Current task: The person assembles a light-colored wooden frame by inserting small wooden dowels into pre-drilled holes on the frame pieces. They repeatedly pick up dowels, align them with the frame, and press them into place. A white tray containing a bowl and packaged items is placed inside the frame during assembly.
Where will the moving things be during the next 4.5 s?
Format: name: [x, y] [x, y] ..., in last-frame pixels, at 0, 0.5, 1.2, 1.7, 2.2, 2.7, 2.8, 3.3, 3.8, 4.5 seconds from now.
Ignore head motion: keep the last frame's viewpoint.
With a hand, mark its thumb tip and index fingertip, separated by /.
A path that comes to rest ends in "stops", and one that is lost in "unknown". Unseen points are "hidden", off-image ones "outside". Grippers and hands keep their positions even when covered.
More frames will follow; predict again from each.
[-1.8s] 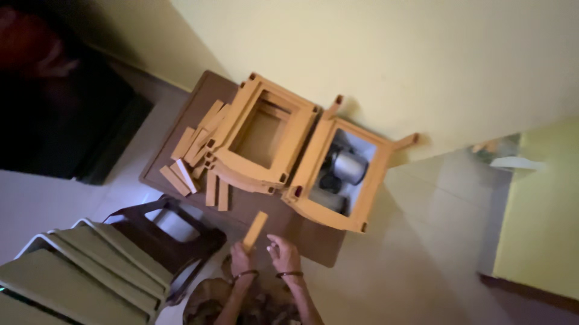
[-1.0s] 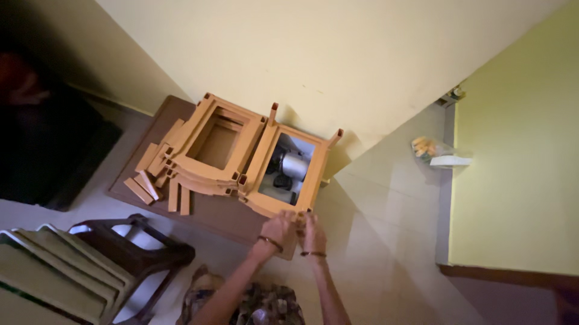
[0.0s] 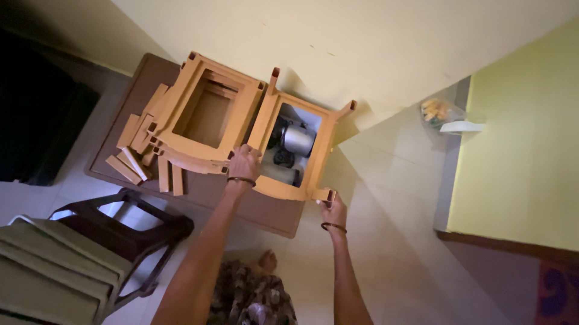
left hand: [256, 157]/[258, 153] [256, 158]/[258, 155] [260, 153]/[256, 152] [261, 154]/[255, 156] [260, 154]/[254, 154] [251, 156]/[248, 149] [252, 164]/[250, 156] [280, 189]/[278, 181] [268, 202]/[264, 194] [222, 229]/[217, 219]
right hand: [319, 199]/[325, 191] [341, 185]/[340, 179] [321, 178]/[321, 176] [319, 180]/[319, 178] [319, 180]/[319, 177] [332, 171]/[333, 170] [336, 177]/[335, 176] [328, 191]/[328, 186] [307, 193]/[306, 188] [252, 216]/[250, 208]

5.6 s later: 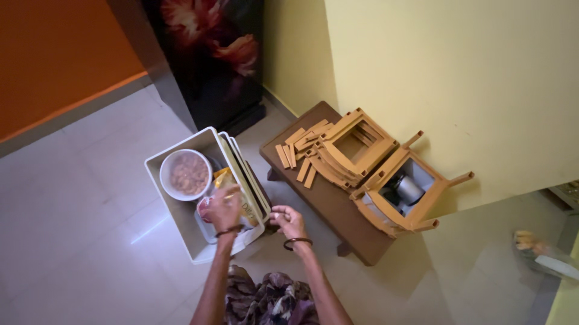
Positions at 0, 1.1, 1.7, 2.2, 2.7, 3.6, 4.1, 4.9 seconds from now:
white tray with bowl and dates packet: [206, 195] [206, 192] [230, 181] [306, 205] [359, 245] [378, 246] [384, 230] [390, 226]
left hand: [236, 194]/[236, 187] [171, 200]/[164, 198] [186, 179]/[190, 183] [272, 188]/[275, 187] [340, 212]/[340, 215] [374, 215]/[371, 217] [384, 206]/[376, 201] [353, 227]/[371, 217]
right hand: [278, 215]/[275, 210] [252, 207]/[255, 198] [281, 206]/[285, 197] [349, 240]/[355, 234] [392, 284]/[398, 279] [401, 283]/[408, 280] [402, 260]/[410, 257] [411, 252]/[416, 252]

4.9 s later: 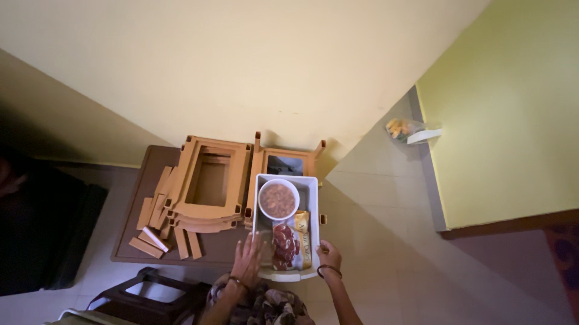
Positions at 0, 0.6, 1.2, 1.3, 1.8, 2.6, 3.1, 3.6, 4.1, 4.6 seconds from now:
white tray with bowl and dates packet: [286, 227] [287, 205] [288, 184] stops
left hand: [255, 264]/[263, 238] [252, 227]/[260, 208] [255, 216]/[254, 201] [255, 215]/[253, 199] [254, 213]/[253, 209] [263, 220]/[251, 209] [263, 223]/[251, 213] [262, 222]/[250, 212] [254, 216]/[251, 206] [258, 214]/[253, 205]
right hand: [315, 242]/[320, 235] [305, 253]/[309, 245] [315, 231]/[320, 220] [314, 228]/[319, 217] [317, 222]/[318, 221] [316, 220]/[319, 217] [319, 220]/[320, 215] [317, 216]/[319, 214] [314, 217]/[319, 212] [316, 221]/[318, 219]

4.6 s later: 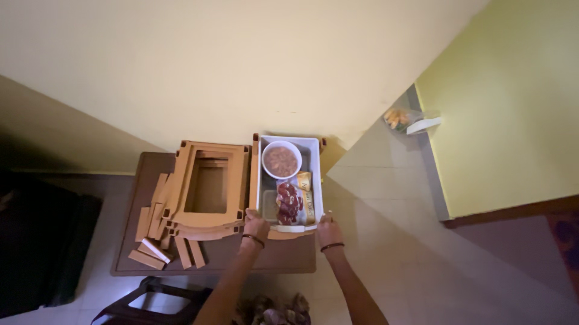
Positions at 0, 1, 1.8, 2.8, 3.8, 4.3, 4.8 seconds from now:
orange rectangular rack frame: [208, 184] [208, 184] [208, 184] [207, 186] [206, 186] [200, 180] [280, 182]
left hand: [262, 220]/[256, 211] [260, 223]/[258, 212] [230, 274]/[220, 256] [180, 229]/[167, 228] [166, 209]/[167, 205] [155, 229]/[151, 224] [235, 227]/[229, 221]
right hand: [322, 223]/[324, 221] [322, 218]/[327, 210] [319, 214]/[322, 212] [230, 229]/[240, 211] [239, 222]/[246, 216] [248, 223]/[253, 213] [325, 221]/[325, 213]

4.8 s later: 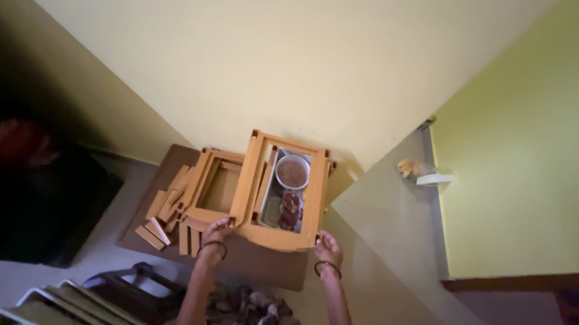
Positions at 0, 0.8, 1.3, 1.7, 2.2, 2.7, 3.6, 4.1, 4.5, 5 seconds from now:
orange rectangular rack frame: [283, 190] [295, 197] [292, 191] stops
left hand: [233, 224]/[229, 217] [249, 227]/[243, 219] [250, 217]/[245, 210] [251, 214]/[247, 206] [251, 215]/[248, 209] [249, 217]/[245, 209] [253, 214]/[250, 207] [252, 214]/[250, 209] [251, 218]/[249, 212] [250, 220]/[249, 211]
right hand: [318, 238]/[320, 230] [331, 237]/[331, 230] [328, 231]/[328, 225] [323, 230]/[322, 224] [325, 227]/[324, 222] [323, 236]/[323, 230] [325, 229]/[325, 222] [327, 235]/[325, 230] stops

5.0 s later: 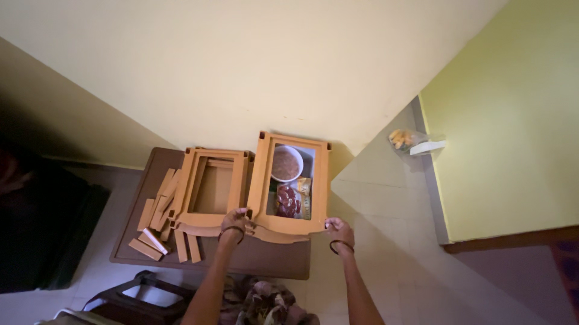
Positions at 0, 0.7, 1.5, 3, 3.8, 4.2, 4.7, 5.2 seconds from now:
left hand: [250, 216]/[248, 207] [251, 215]/[247, 205] [248, 221]/[248, 209] [266, 196]/[249, 181] stops
right hand: [326, 221]/[325, 218] [331, 208]/[332, 212] [329, 200]/[331, 203] [329, 204]/[330, 206] [314, 172]/[327, 147] [314, 174]/[326, 148] [315, 172]/[325, 147] [314, 185]/[327, 170]

